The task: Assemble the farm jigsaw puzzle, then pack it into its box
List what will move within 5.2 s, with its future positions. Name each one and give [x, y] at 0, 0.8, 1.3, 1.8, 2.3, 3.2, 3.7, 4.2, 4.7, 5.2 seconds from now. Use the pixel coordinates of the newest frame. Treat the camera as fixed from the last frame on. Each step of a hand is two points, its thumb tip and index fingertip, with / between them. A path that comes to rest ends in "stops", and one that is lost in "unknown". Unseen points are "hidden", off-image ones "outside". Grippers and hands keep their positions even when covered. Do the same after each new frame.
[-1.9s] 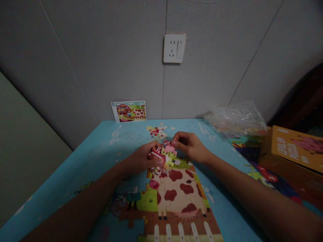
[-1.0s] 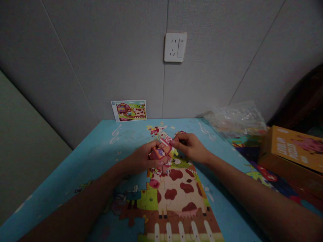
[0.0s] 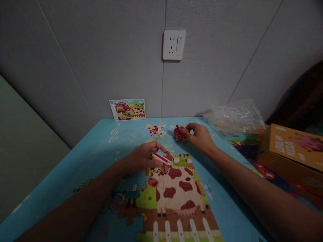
green and brown path puzzle piece: hidden [161, 158] [163, 157] [164, 150] [178, 135] hidden hidden hidden hidden hidden
cloud and red roof puzzle piece: hidden hidden hidden hidden [167, 160] [169, 148] [177, 140] [170, 143] [177, 132] [168, 149]
red and purple barn puzzle piece: hidden hidden hidden hidden hidden [166, 159] [154, 140] [156, 142] [157, 143] hidden
red, white and yellow puzzle piece: [163, 159] [172, 133] [178, 132] [178, 132] hidden hidden hidden hidden hidden hidden
left hand: [165, 167]/[165, 154] [164, 168]/[162, 154] [164, 168]/[162, 153] [164, 167]/[163, 151] [163, 166]/[165, 151] [165, 166]/[165, 152] [156, 149]/[155, 135] [160, 149]/[157, 141] [160, 149]/[158, 141] [160, 145]/[162, 140]
right hand: [181, 130]/[183, 134] [177, 130]/[179, 139] [170, 145]/[175, 148] [167, 147]/[172, 150] [181, 132]/[187, 128] [171, 142]/[184, 149] [179, 136]/[184, 142] [173, 136]/[176, 140] [180, 127]/[182, 133] [168, 141]/[172, 145]

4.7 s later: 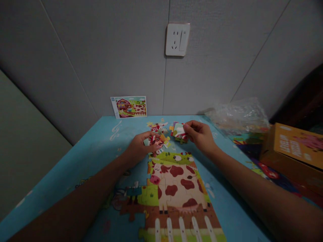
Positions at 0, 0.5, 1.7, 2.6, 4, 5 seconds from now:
clear plastic bag: [239, 116] [239, 116] [239, 116] [239, 116] [221, 106] [227, 113]
red and orange striped puzzle piece: hidden [156, 151] [141, 144] [143, 144] [143, 147] [148, 147]
cloud and red roof puzzle piece: [180, 130] [170, 147] [186, 124] hidden hidden hidden
left hand: [162, 147]/[160, 139] [162, 143]/[164, 138] [145, 140]/[148, 136] [146, 139]/[147, 137] [149, 141]/[147, 139] [151, 142]/[149, 140]
right hand: [182, 125]/[184, 131] [170, 139]/[174, 143] [190, 120]/[191, 126] [195, 120]/[198, 119] [210, 122]/[218, 108] [175, 145]/[172, 146]

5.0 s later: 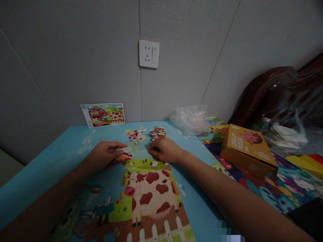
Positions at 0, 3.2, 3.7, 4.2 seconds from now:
orange puzzle box: [247, 149] hidden [238, 140] [238, 140]

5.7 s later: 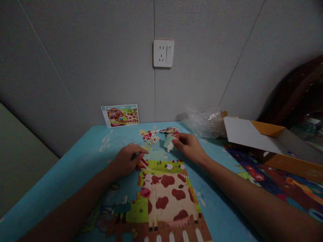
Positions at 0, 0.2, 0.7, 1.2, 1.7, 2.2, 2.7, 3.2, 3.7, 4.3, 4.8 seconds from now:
pale blue sky puzzle piece: [170, 143] [169, 146] [172, 152] [170, 155] hidden hidden hidden hidden [170, 156] stops
red and orange striped puzzle piece: [142, 163] [142, 163] [143, 164] [142, 164] [158, 153] [155, 155] [136, 159] [133, 166] [130, 152] hidden hidden
green and brown path puzzle piece: [175, 144] [175, 144] [175, 144] [175, 144] [175, 144] [175, 144] [175, 144] [175, 144] [175, 143] [174, 138] [143, 170]
left hand: [142, 153]/[148, 154] [143, 154]/[148, 154] [142, 154]/[148, 155] [142, 154]/[148, 155] [151, 152]/[153, 140] [151, 156]/[152, 142] [139, 150]/[140, 151] [137, 159]/[136, 161] [130, 144]/[132, 143] [139, 149]/[139, 143] [149, 156]/[152, 158]
right hand: [173, 141]/[173, 145] [173, 151]/[169, 142] [174, 151]/[178, 152] [174, 153]/[170, 141] [157, 157]/[165, 166] [158, 158]/[165, 169] [156, 167]/[168, 175] [156, 167]/[168, 175] [175, 139]/[182, 131] [174, 137]/[178, 141] [152, 169]/[161, 181]

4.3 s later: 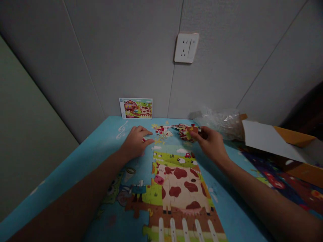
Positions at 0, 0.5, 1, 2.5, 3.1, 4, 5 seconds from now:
green and brown path puzzle piece: [191, 133] [162, 158] [158, 142] hidden hidden hidden hidden
red, white and yellow puzzle piece: hidden hidden hidden [186, 132] [166, 135] [152, 136] [147, 135]
left hand: [154, 140]/[153, 135] [165, 147]/[167, 149] [155, 134]/[158, 133] [157, 139]/[156, 132] [164, 139]/[163, 138] [161, 141]/[159, 123] [148, 133]/[145, 125]
right hand: [190, 133]/[193, 137] [169, 159]/[176, 172] [183, 139]/[184, 143] [188, 131]/[191, 137] [177, 143]/[182, 150] [183, 134]/[183, 139] [185, 127]/[188, 128]

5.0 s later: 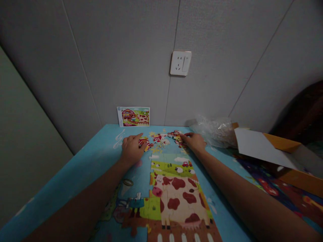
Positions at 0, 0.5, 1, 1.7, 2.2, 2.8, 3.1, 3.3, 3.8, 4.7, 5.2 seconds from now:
pink pig puzzle piece: hidden hidden hidden [167, 142] [147, 139] hidden hidden hidden hidden [150, 140] [150, 140]
red and pink barn puzzle piece: hidden [184, 134] [150, 135] hidden hidden hidden hidden hidden hidden hidden hidden
lime green and brown puzzle piece: hidden hidden hidden hidden [181, 140] [165, 139] [159, 142] [154, 139] [151, 140] hidden hidden
multicolored farm puzzle piece: hidden hidden hidden hidden hidden hidden hidden [182, 144] [182, 145] [191, 126] [179, 132]
left hand: [145, 142]/[143, 134] [150, 142]/[148, 135] [148, 139]/[148, 141] [157, 145]/[156, 138] [145, 141]/[144, 133] [158, 146]/[160, 137] [155, 143]/[156, 139] [152, 139]/[152, 136] [147, 139]/[149, 134] stops
right hand: [182, 135]/[185, 136] [187, 130]/[186, 133] [176, 136]/[180, 133] [171, 137]/[167, 135] [180, 143]/[187, 144] [167, 136]/[170, 145] [172, 139]/[175, 141] [180, 148]/[185, 143] [181, 147]/[187, 142] [192, 125]/[191, 128] [178, 134]/[181, 135]

